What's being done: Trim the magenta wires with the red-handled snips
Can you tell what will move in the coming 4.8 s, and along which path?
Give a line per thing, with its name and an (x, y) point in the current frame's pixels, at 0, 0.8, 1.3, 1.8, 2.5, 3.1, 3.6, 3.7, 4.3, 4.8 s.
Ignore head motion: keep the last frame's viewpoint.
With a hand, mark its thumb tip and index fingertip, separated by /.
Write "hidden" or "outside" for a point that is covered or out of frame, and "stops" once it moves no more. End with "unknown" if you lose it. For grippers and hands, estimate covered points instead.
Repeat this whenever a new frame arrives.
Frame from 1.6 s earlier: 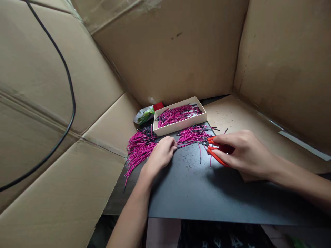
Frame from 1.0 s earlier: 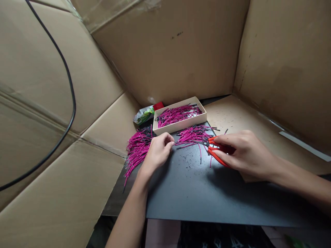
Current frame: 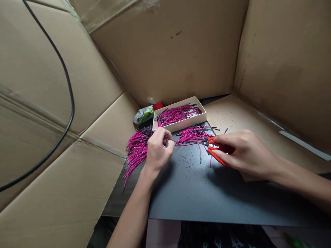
magenta wire with black tip: (175, 142) (189, 143) (196, 145) (196, 146) stops
left hand: (168, 141)/(171, 141) (185, 143)/(186, 149) (192, 150)/(196, 155) (193, 150)/(196, 156) (193, 149)/(197, 151) stops
right hand: (214, 150)/(216, 154) (213, 150)/(215, 152) (214, 153)/(212, 150) (214, 153)/(210, 150) (214, 153)/(211, 152) (214, 153)/(210, 150) (216, 155)/(212, 154) (216, 155)/(214, 155) (216, 154)/(211, 151) (215, 154)/(211, 152)

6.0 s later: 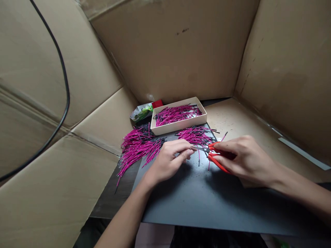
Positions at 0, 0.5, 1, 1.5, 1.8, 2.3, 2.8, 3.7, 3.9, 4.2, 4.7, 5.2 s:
left hand: (193, 152)/(196, 155) (193, 151)/(198, 154) (193, 152)/(198, 153) (193, 152)/(200, 152) (193, 151)/(198, 153) (193, 151)/(201, 151) (192, 151)/(201, 152) (193, 151)/(196, 156) (193, 152)/(196, 156) (193, 151)/(195, 157) (193, 151)/(193, 157) (173, 140)/(172, 142)

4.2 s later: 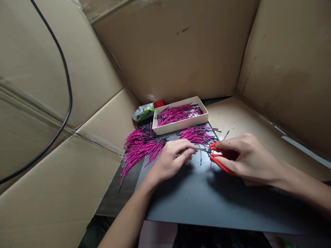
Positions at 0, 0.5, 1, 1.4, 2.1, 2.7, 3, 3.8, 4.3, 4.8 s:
magenta wire with black tip: hidden hidden hidden hidden hidden (181, 143) (178, 139) (183, 142) (195, 146) (197, 150)
left hand: (195, 150)/(197, 156) (195, 150)/(195, 156) (175, 139)/(174, 142) (179, 144)/(181, 143) (178, 146)/(180, 149) (179, 143)/(180, 145) (176, 138)/(176, 140) (181, 141)/(179, 142) (192, 149)/(190, 149) (194, 152)/(193, 153)

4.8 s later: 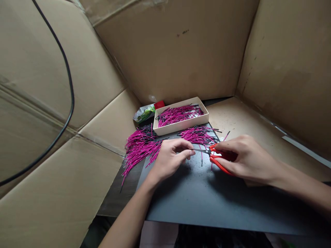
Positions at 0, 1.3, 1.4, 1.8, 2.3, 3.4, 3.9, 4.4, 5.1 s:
red-handled snips: (217, 155) (218, 154) (219, 153) (218, 155) (219, 152) (218, 154) (218, 154) (219, 153) (219, 148)
left hand: (195, 152)/(194, 153) (195, 151)/(196, 153) (195, 151)/(196, 153) (196, 151)/(198, 154) (195, 151)/(199, 154) (195, 152)/(201, 154) (195, 152)/(201, 155) (195, 151)/(200, 155) (181, 142)/(182, 140)
right hand: (215, 158)/(213, 159) (218, 156)/(214, 156) (217, 156)/(215, 155) (215, 158)/(213, 157) (217, 155)/(214, 154) (217, 156)/(213, 154) (218, 156)/(214, 155) (218, 155)/(214, 154) (219, 151)/(218, 152)

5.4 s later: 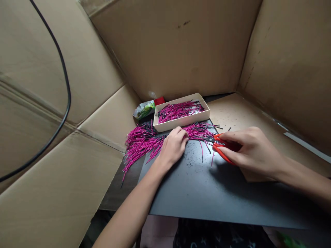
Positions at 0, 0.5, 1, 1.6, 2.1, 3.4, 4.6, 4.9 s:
magenta wire with black tip: hidden hidden (177, 130) (176, 131) (184, 135) (198, 144) stops
left hand: (186, 138)/(188, 139) (187, 139)/(187, 140) (176, 130)/(176, 133) (174, 128)/(174, 130) (183, 135)/(181, 134) (195, 145)/(195, 147) (194, 145)/(198, 148) (194, 145)/(198, 148)

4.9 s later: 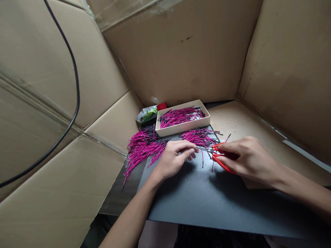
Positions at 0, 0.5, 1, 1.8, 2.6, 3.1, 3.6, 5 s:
magenta wire with black tip: (201, 149) (201, 149) (201, 149) (200, 149) (199, 149) (189, 144) hidden hidden
left hand: (195, 150)/(199, 153) (196, 150)/(201, 154) (196, 150)/(200, 153) (197, 151)/(198, 153) (197, 152)/(197, 154) (185, 144)/(184, 147) (180, 145)/(181, 144) (192, 150)/(194, 158)

